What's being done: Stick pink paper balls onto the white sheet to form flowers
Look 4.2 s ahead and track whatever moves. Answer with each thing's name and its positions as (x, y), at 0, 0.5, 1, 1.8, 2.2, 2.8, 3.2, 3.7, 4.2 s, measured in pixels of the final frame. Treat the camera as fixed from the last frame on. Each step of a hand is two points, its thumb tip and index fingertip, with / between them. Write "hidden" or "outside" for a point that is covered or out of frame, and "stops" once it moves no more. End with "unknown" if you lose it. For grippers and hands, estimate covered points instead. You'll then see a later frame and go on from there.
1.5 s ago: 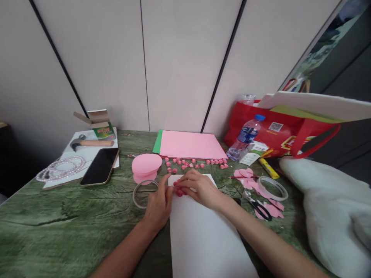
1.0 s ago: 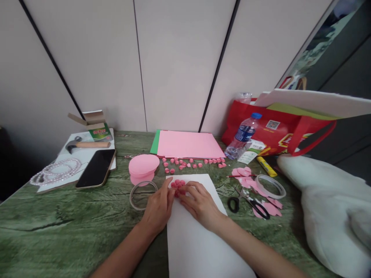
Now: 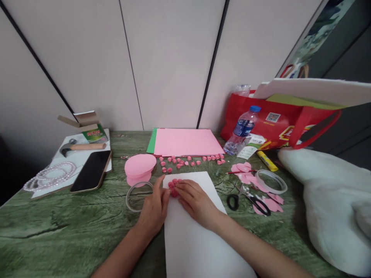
left hand: (167, 191)/(164, 176) (169, 191)/(166, 177) (167, 190)/(163, 175) (169, 191)/(167, 176) (170, 192)/(167, 173) (177, 198)/(176, 176) (175, 197)/(173, 175) stops
right hand: (181, 198)/(171, 189) (179, 199)/(174, 188) (180, 198)/(174, 188) (180, 197)/(174, 184) (187, 192)/(182, 181) (184, 193)/(179, 187) (184, 193)/(180, 180) stops

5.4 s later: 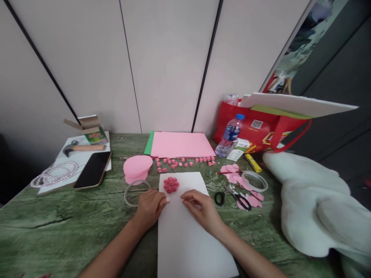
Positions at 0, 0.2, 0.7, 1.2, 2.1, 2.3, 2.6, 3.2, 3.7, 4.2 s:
small piece of white tape: (168, 199) (171, 201) (177, 205) (183, 209) (188, 215) (188, 214) (186, 205) (182, 205) hidden hidden
left hand: (166, 197)/(165, 201) (163, 197)/(168, 194) (172, 196)/(172, 192) (182, 201)/(174, 212) (185, 210)/(173, 219) (185, 209)/(175, 217) (183, 205)/(183, 201) (178, 201)/(176, 203) (185, 211)/(174, 212) (185, 212)/(175, 212)
right hand: (185, 201)/(181, 201) (183, 205)/(173, 193) (183, 202)/(173, 185) (184, 204)/(180, 204) (189, 218)/(191, 218) (189, 215)/(192, 217) (189, 205)/(190, 209) (185, 204)/(183, 206) (170, 185)/(172, 185) (168, 184)/(167, 178)

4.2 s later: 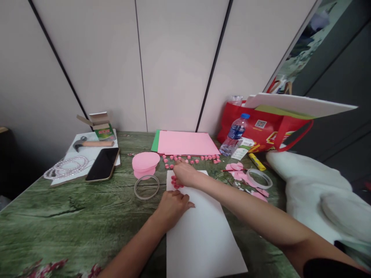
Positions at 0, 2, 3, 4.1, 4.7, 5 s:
flower cluster of pink paper balls: (176, 181) (176, 181) (179, 179) (179, 180) (181, 181) (185, 182)
small piece of white tape: hidden hidden (188, 191) (190, 200) (187, 195) hidden
left hand: (194, 204)/(184, 205) (193, 203)/(184, 203) (186, 190)/(183, 183) (188, 199)/(175, 169) (185, 190)/(173, 167) (167, 177)/(161, 168)

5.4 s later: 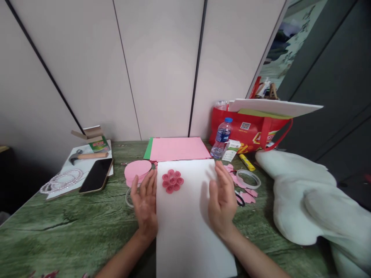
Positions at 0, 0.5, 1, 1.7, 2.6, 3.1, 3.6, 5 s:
white sheet: (190, 216) (189, 217) (185, 222) (184, 219) (187, 208) (188, 231) (185, 233) (179, 233)
flower cluster of pink paper balls: (172, 181) (172, 183) (168, 187) (168, 186) (169, 171) (166, 182) (167, 195) (166, 196)
left hand: (146, 197)/(139, 177) (144, 205)/(136, 183) (158, 182)/(150, 175) (156, 181)/(150, 176) (141, 166)/(158, 165) (136, 183)/(158, 176) unknown
right hand: (212, 184)/(214, 169) (203, 188)/(197, 185) (184, 191)/(174, 186) (186, 188)/(182, 178) (213, 157)/(213, 146) (212, 167)/(209, 154) (194, 183)/(191, 177) (165, 189)/(167, 192)

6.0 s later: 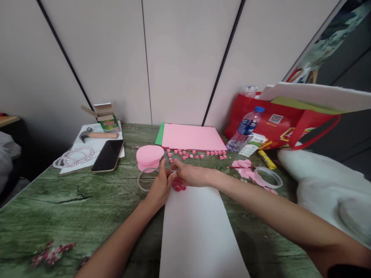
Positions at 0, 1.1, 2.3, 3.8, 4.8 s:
left hand: (174, 174)/(166, 159) (174, 175)/(165, 159) (172, 175)/(164, 158) (204, 194)/(197, 183) (216, 219)/(206, 218)
right hand: (181, 182)/(183, 187) (182, 180)/(180, 186) (185, 195)/(181, 175) (212, 194)/(207, 194) (203, 190)/(204, 193)

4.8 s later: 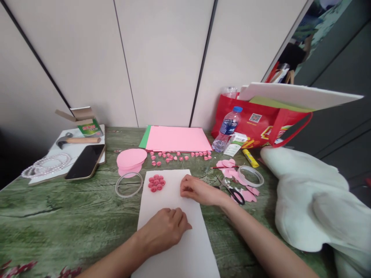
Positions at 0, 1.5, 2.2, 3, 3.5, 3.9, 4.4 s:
left hand: (192, 226)/(183, 225) (186, 220)/(180, 214) (186, 218)/(180, 213) (183, 220)/(184, 203) (171, 206)/(175, 191) (169, 205)/(172, 188) (170, 205)/(171, 186)
right hand: (182, 195)/(183, 198) (178, 196)/(179, 196) (179, 198)/(178, 197) (180, 188)/(178, 186) (178, 198)/(176, 200) stops

